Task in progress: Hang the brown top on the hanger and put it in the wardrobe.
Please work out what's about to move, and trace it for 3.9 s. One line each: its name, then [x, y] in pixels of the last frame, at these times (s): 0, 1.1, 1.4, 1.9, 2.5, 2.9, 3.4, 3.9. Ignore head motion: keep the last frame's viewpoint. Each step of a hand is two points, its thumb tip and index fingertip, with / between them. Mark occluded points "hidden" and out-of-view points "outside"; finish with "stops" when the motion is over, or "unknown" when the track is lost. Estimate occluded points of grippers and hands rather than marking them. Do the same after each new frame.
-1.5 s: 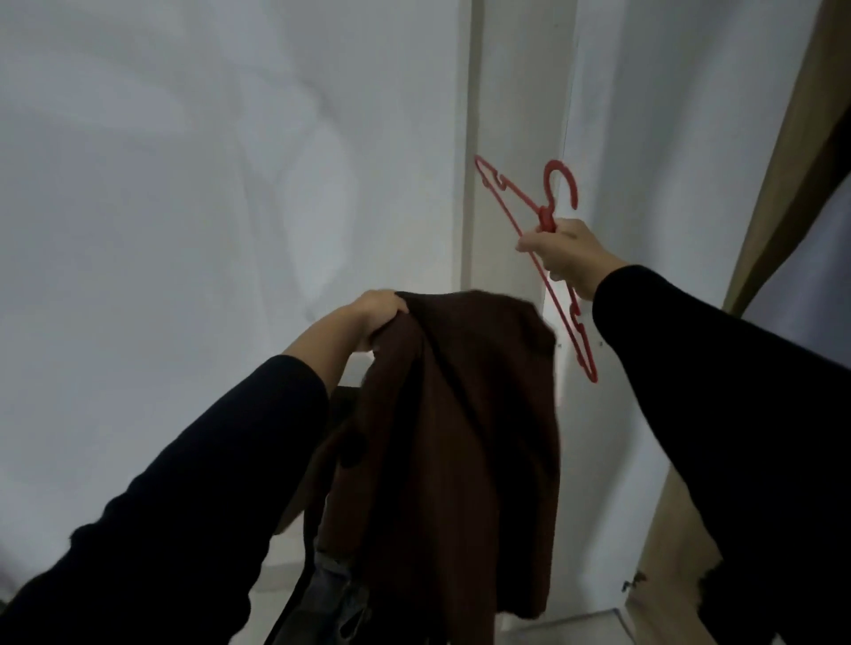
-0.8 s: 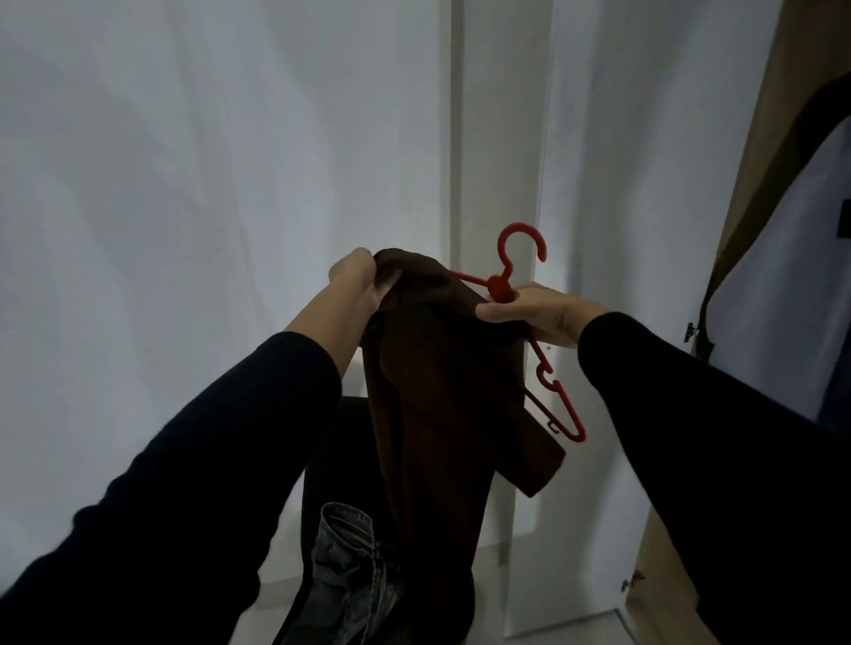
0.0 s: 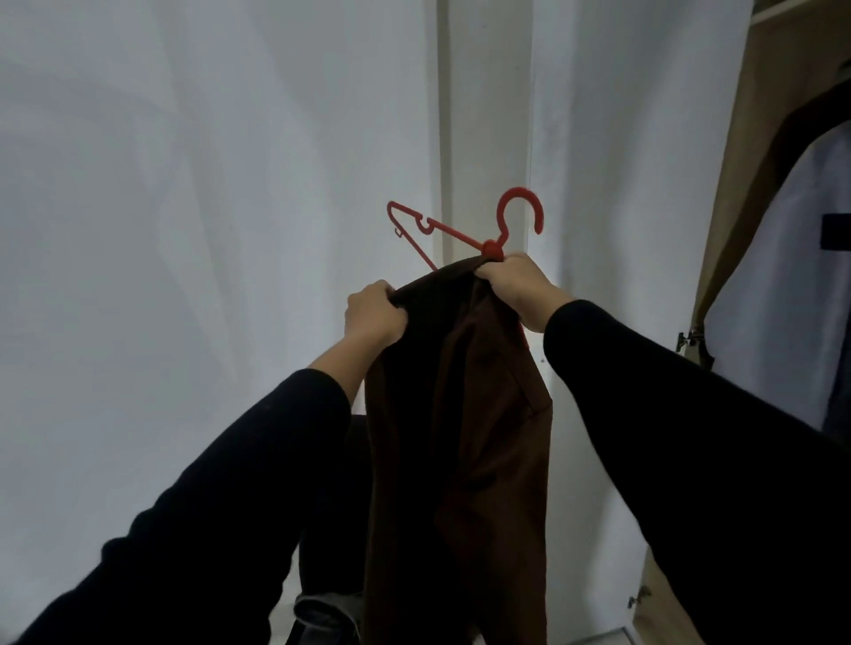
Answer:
brown long-sleeved top: [459, 452] [398, 476] [416, 474] [416, 465] [431, 454] [415, 460] [456, 470] [449, 458]
red plastic hanger: [479, 250] [454, 190] [451, 224] [427, 267] [472, 303] [491, 292] [502, 298] [507, 305]
left hand: [395, 306]/[394, 297] [404, 257]/[400, 278] [390, 235]/[396, 264] [399, 227]/[411, 257] [397, 195]/[385, 234] [387, 271]/[346, 239] [384, 301]/[386, 300] [364, 295]/[376, 296]
right hand: [472, 263]/[469, 278] [506, 173]/[486, 182] [495, 211]/[474, 220] [464, 250]/[443, 261] [505, 295]/[487, 297] [523, 275]/[508, 276] [528, 282]/[522, 282] [530, 292]/[528, 292]

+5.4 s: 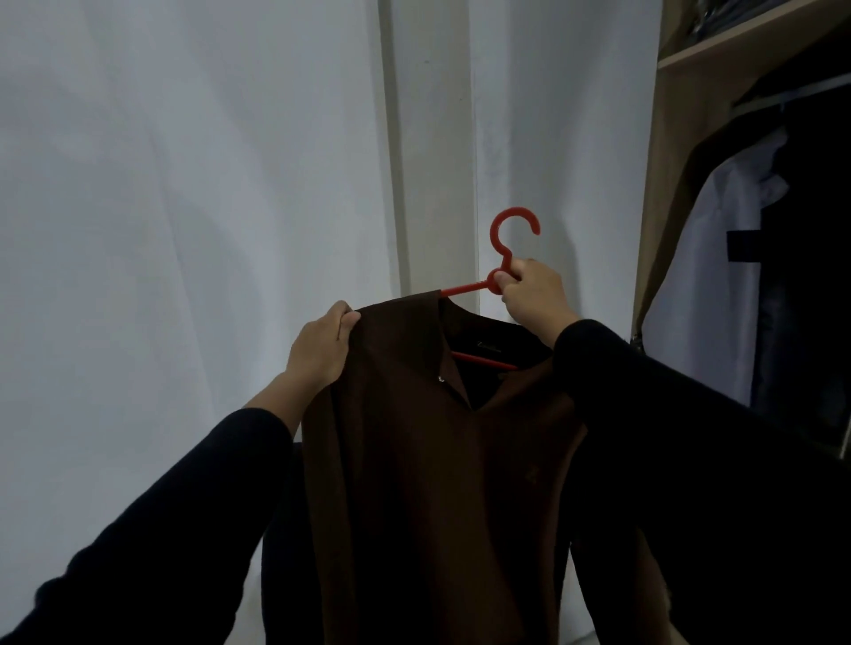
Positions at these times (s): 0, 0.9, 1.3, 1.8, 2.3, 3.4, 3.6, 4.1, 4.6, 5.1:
brown long-sleeved top: [445, 485] [480, 494] [617, 469] [685, 412] [661, 376] [725, 280] [732, 264] [751, 255] [757, 276] [763, 295]
red plastic hanger: [492, 295] [498, 283] [617, 280] [672, 253] [679, 231] [805, 128] [825, 108] [846, 112] outside outside
left hand: [352, 309]/[349, 329] [443, 295]/[437, 298] [544, 307]/[535, 315] [593, 274]/[591, 286] [611, 246]/[607, 257] [717, 184]/[715, 184] [743, 164]/[739, 163] [766, 166]/[765, 157] [741, 199]/[740, 185] [649, 251]/[646, 237]
right hand: [493, 268]/[491, 272] [588, 306]/[585, 310] [714, 295]/[707, 301] [756, 265]/[754, 269] [694, 239]/[696, 258] [788, 135]/[805, 137] [809, 115]/[821, 118] [830, 124]/[845, 121] [820, 144]/[836, 145] [734, 214]/[762, 194]

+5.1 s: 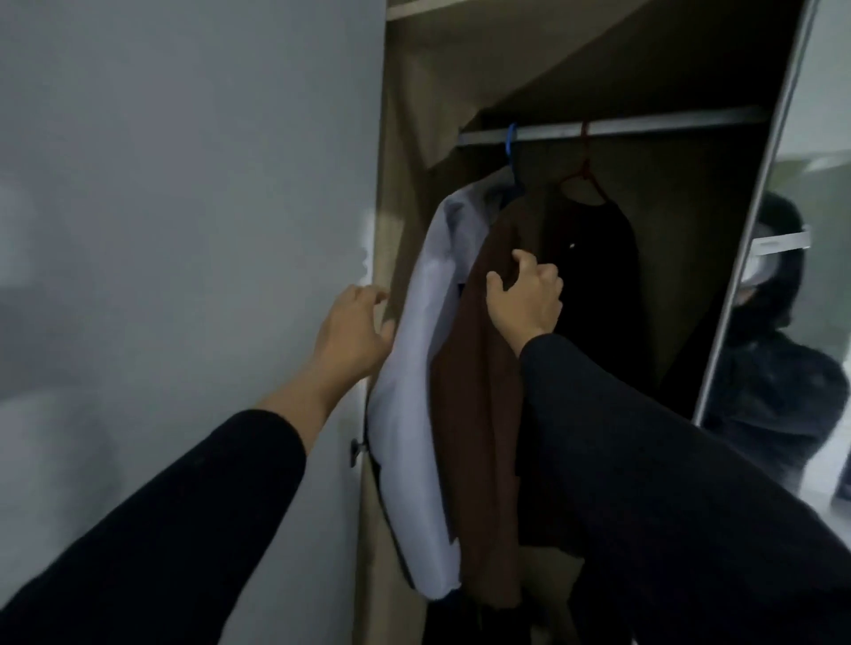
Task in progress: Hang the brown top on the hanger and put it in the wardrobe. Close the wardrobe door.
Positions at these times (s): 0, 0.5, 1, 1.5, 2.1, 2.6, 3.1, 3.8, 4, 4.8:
white wardrobe door with metal handle: [186, 306] [186, 306] [186, 306] [204, 342] [321, 380] [489, 374] [513, 354] [501, 381] [550, 397] [550, 397]
left hand: [390, 319]/[383, 292] [107, 304]/[89, 244] outside outside [248, 294]/[229, 307] [691, 362]/[629, 317] [691, 364]/[673, 295] [737, 380]/[717, 309] outside outside
right hand: [495, 272]/[520, 249] [281, 437]/[284, 372] outside outside outside outside [656, 576]/[631, 517] [684, 571]/[652, 504] outside outside

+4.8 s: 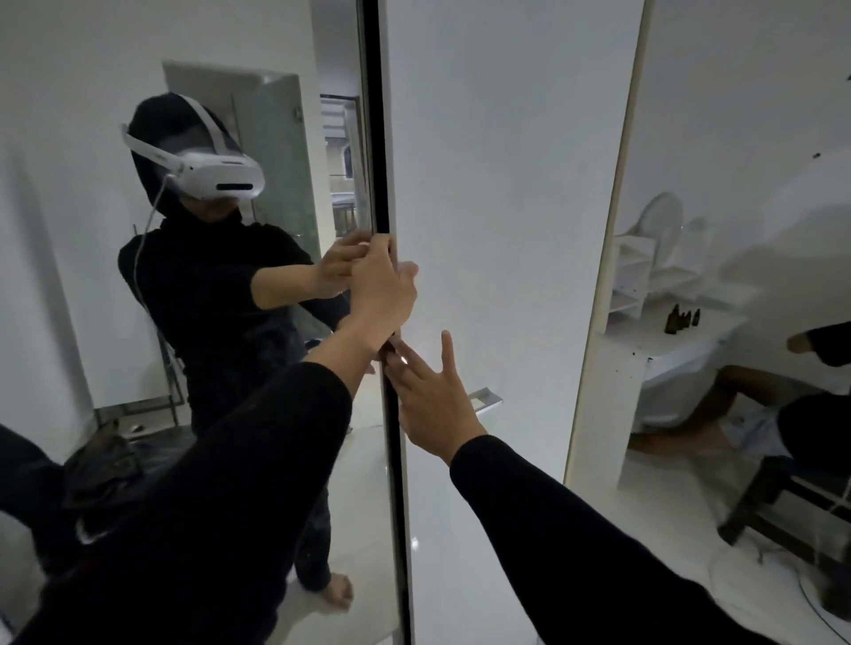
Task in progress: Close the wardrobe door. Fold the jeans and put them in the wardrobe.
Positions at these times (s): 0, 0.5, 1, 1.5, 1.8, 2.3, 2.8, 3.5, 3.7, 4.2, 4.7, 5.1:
white wardrobe door with metal handle: [499, 306] [555, 344] [675, 463] [820, 334] [833, 333] [792, 288] [760, 289] outside outside hidden hidden hidden
left hand: [409, 263]/[392, 242] [514, 286]/[497, 268] [796, 346]/[753, 263] outside outside outside outside [605, 321]/[610, 259] [540, 413]/[539, 337] unknown
right hand: [404, 398]/[396, 359] [485, 439]/[529, 387] [712, 476]/[761, 427] outside outside outside outside [659, 397]/[650, 339] [612, 466]/[591, 398] unknown

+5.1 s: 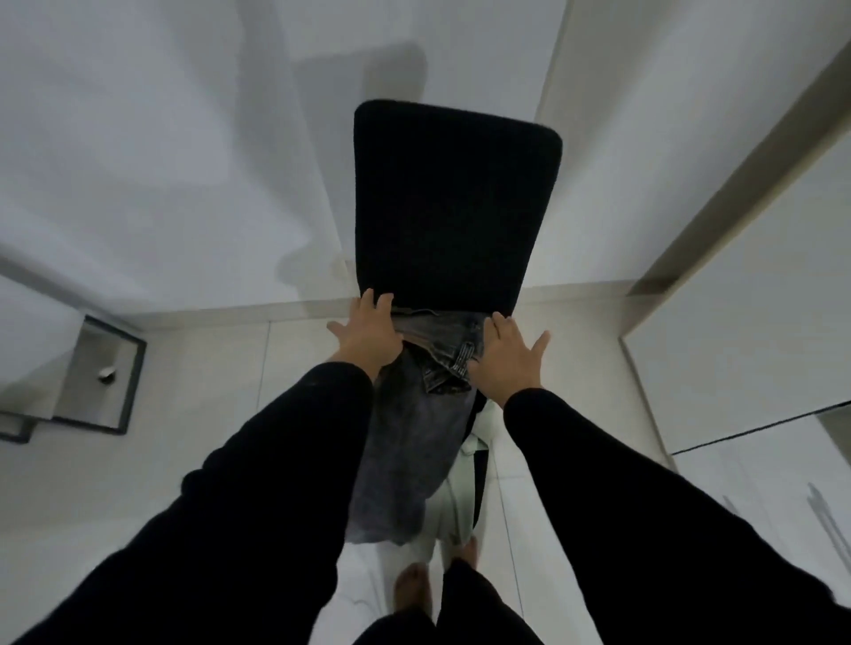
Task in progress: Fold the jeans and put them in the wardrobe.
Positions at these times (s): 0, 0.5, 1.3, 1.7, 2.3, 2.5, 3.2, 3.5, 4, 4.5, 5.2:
dark grey jeans: [412, 426] [421, 377] [424, 342] [296, 580] hidden hidden hidden hidden hidden hidden hidden
left hand: [398, 332]/[388, 292] [388, 340]/[366, 318] [392, 199]/[382, 185] [308, 156]/[296, 140] unknown
right hand: [471, 354]/[490, 311] [449, 374]/[460, 331] [491, 311]/[515, 316] [455, 385]/[470, 395] unknown

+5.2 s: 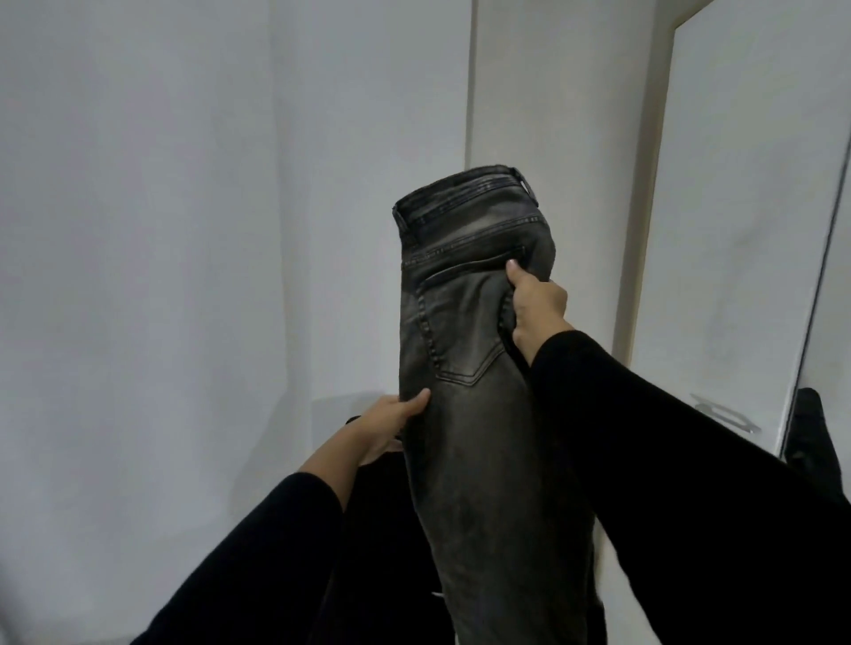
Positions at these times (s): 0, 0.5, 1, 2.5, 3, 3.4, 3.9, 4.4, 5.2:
dark grey jeans: [485, 406] [446, 444] [413, 421] [441, 455] [465, 484] [444, 474] [417, 451] [364, 499] [366, 597]
left hand: [435, 387]/[432, 405] [413, 293]/[422, 308] [339, 245]/[344, 266] [438, 291]/[443, 302] [430, 307]/[426, 315] [411, 305]/[374, 303] [396, 318]/[392, 289] [353, 343]/[348, 334] [340, 487]/[347, 484]
right hand: [500, 262]/[506, 276] [571, 313]/[566, 342] [508, 343]/[487, 386] [520, 315]/[493, 336] [506, 347]/[502, 345] [485, 328]/[490, 326] [475, 331]/[485, 329] [427, 369]/[465, 361] [402, 511]/[404, 505]

